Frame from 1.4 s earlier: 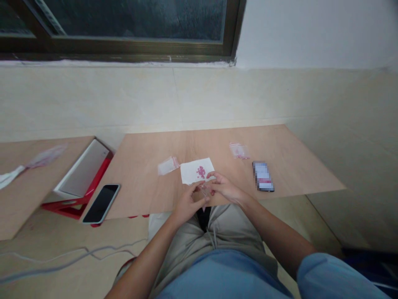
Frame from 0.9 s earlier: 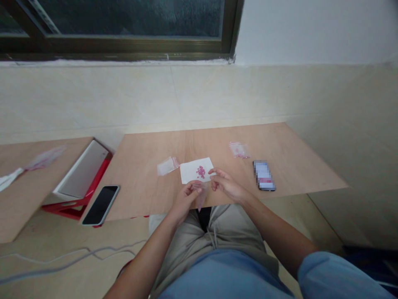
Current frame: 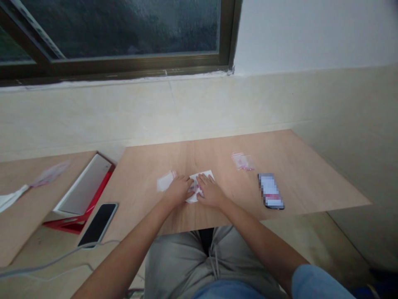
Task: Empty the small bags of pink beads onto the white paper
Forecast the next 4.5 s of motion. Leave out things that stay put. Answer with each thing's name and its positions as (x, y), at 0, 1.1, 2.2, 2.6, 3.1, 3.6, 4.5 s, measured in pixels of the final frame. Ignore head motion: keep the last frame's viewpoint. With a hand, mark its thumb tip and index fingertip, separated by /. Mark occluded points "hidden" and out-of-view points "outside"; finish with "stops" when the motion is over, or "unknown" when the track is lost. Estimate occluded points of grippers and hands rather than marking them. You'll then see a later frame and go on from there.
small clear zip bag, empty: hidden (174, 179) (171, 179) (168, 186) stops
small clear zip bag of pink beads: (243, 163) (243, 163) (243, 161) (226, 177) (205, 218) stops
left hand: (193, 192)/(194, 185) (174, 181)/(171, 172) (170, 187)/(168, 178) (198, 205)/(200, 203) (203, 213)/(203, 223) (203, 212)/(204, 222) (204, 214)/(206, 225)
right hand: (199, 196)/(197, 178) (199, 195)/(197, 179) (249, 151)/(251, 149) (232, 178)/(231, 182) (201, 221)/(203, 222) (201, 221)/(203, 224) (203, 221)/(207, 225)

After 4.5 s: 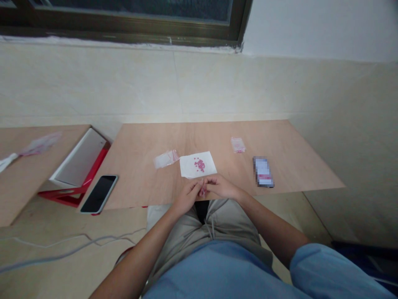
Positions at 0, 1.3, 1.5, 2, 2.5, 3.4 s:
small clear zip bag of pink beads: (203, 190) (202, 190) (203, 188) (205, 184) (202, 183) (193, 179)
left hand: (203, 183)/(203, 194) (202, 188)/(203, 194) (200, 190)/(202, 193) (203, 188)/(201, 182) (207, 189)/(204, 174) (196, 176)/(193, 170)
right hand: (202, 189)/(205, 193) (203, 190)/(205, 192) (203, 189)/(207, 193) (209, 184)/(210, 187) (209, 179)/(209, 182) (208, 170)/(208, 170)

